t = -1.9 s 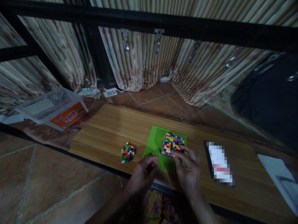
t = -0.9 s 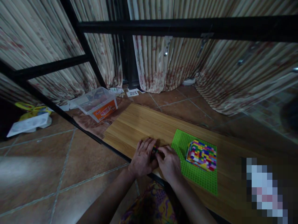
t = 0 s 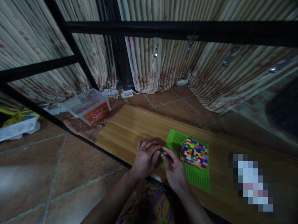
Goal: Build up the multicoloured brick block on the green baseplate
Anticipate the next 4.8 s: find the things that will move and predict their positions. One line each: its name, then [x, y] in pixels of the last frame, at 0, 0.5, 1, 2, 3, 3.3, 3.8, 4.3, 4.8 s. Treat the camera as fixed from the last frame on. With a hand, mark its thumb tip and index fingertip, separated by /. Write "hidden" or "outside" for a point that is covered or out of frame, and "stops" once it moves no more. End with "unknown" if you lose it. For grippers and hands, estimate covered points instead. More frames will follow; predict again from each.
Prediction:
small white brick: hidden [173, 163] [201, 169] [197, 161] [197, 161] hidden hidden hidden hidden
small green brick: [162, 153] hidden hidden hidden hidden hidden hidden [195, 169] [203, 167]
left hand: [159, 152]/[163, 149] [172, 166]/[173, 169] [173, 164]/[176, 163] [172, 165]/[174, 163] [173, 166]/[175, 165] [174, 168]/[176, 168] [174, 167]/[176, 171] [168, 171]/[171, 164] [156, 155]/[152, 141]
right hand: [165, 155]/[162, 148] [174, 167]/[171, 160] [203, 172]/[198, 168] [200, 165]/[198, 162] [201, 167]/[196, 161] [181, 173]/[175, 166] [176, 170]/[171, 166] [195, 174]/[195, 166] [203, 172]/[201, 166]

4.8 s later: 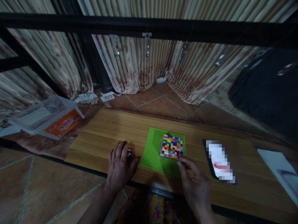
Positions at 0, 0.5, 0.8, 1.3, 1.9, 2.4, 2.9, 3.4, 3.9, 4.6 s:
small green brick: [179, 159] [173, 155] [174, 154] hidden hidden hidden hidden hidden hidden hidden
small magenta brick: hidden hidden hidden hidden [137, 154] [134, 155] [174, 164] [177, 154] stops
left hand: [136, 157]/[130, 144] [134, 155]/[134, 148] [133, 156]/[135, 150] [133, 157]/[136, 155] [134, 156]/[137, 155] [133, 156]/[134, 154] stops
right hand: [179, 164]/[177, 158] [177, 158]/[176, 155] [176, 157]/[177, 155] [175, 156]/[177, 157] [140, 157]/[136, 153] [137, 156]/[134, 157] [176, 166]/[172, 164] [179, 158]/[175, 155] [182, 157]/[181, 155] [180, 154]/[183, 151]

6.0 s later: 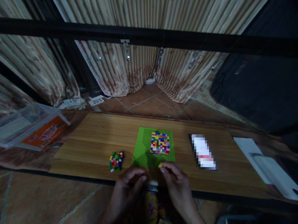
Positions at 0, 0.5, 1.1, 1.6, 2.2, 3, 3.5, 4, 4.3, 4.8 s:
small yellow brick: [160, 166] [167, 151] [167, 151] hidden hidden hidden hidden hidden hidden hidden
small orange brick: hidden hidden hidden hidden hidden [137, 163] [151, 170] [146, 168] stops
left hand: [144, 178]/[146, 175] [116, 174]/[114, 170] [114, 171]/[115, 167] [117, 174]/[113, 160] [121, 162]/[119, 148] [135, 168]/[139, 165] [149, 173]/[152, 172] [146, 172]/[148, 170] stops
right hand: [163, 168]/[159, 167] [170, 154]/[167, 152] [170, 153]/[167, 153] [166, 157]/[163, 153] [124, 154]/[118, 157] [139, 165]/[134, 165] [156, 171]/[149, 167] [172, 153]/[168, 150] [169, 152]/[168, 151] [168, 151]/[168, 151]

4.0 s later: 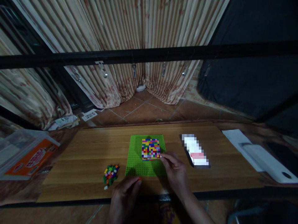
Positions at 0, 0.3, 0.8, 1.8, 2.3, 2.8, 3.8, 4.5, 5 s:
small orange brick: [140, 179] [139, 178] [140, 179] [141, 143] [143, 144] [143, 145] hidden hidden hidden
small orange brick: hidden hidden hidden hidden hidden hidden hidden [119, 168] [149, 144]
left hand: [139, 183]/[142, 180] [139, 182]/[141, 180] [139, 182]/[142, 181] [139, 144]/[142, 145] [143, 143]/[143, 148] [142, 143]/[143, 149] [119, 179]/[111, 163] [117, 173]/[118, 165] [117, 168]/[120, 167]
right hand: [163, 159]/[159, 156] [160, 158]/[159, 156] [159, 157]/[160, 156] [150, 146]/[147, 143] [150, 147]/[148, 143] [150, 147]/[148, 143] [122, 170]/[115, 165] [120, 169]/[117, 171] [147, 145]/[149, 146]

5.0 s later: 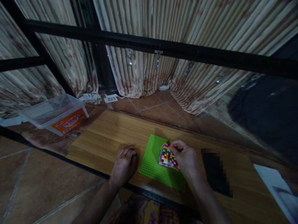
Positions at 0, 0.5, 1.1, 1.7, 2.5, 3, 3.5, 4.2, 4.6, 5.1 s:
small orange brick: [171, 146] [167, 144] [165, 144] hidden hidden hidden hidden hidden hidden hidden
small dark blue brick: hidden hidden hidden [136, 156] [170, 146] [168, 142] [168, 142] hidden hidden hidden
small green brick: hidden hidden hidden hidden hidden hidden hidden [133, 155] [130, 155] [162, 153]
left hand: [134, 156]/[136, 156] [134, 157]/[137, 156] [135, 157]/[137, 157] [134, 157]/[137, 156] [133, 158]/[135, 155] [133, 157]/[134, 154] [133, 158]/[134, 155] [131, 157]/[134, 153] [130, 158]/[133, 153] [133, 165]/[131, 152]
right hand: [170, 146]/[170, 147] [169, 145]/[166, 145] [166, 145]/[166, 146] [149, 155]/[146, 154] [172, 148]/[168, 146] [171, 145]/[168, 140] [170, 145]/[166, 139] [156, 152]/[152, 150] [132, 156]/[129, 153] [165, 157]/[162, 153]

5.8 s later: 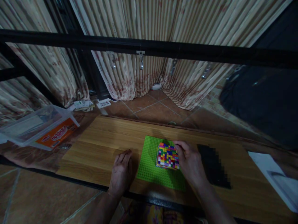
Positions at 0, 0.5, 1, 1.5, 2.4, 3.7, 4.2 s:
small green brick: [175, 145] [165, 144] [165, 141] hidden hidden hidden hidden
left hand: [129, 159]/[134, 154] [131, 159]/[136, 157] [131, 162]/[134, 157] [129, 162]/[133, 157] [127, 163]/[128, 154] [124, 154]/[127, 156] [134, 155]/[137, 154]
right hand: [177, 146]/[172, 144] [168, 145]/[164, 145] [167, 146]/[163, 139] [167, 146]/[165, 138] [136, 159]/[132, 156] [170, 146]/[165, 136] [169, 146]/[165, 133]

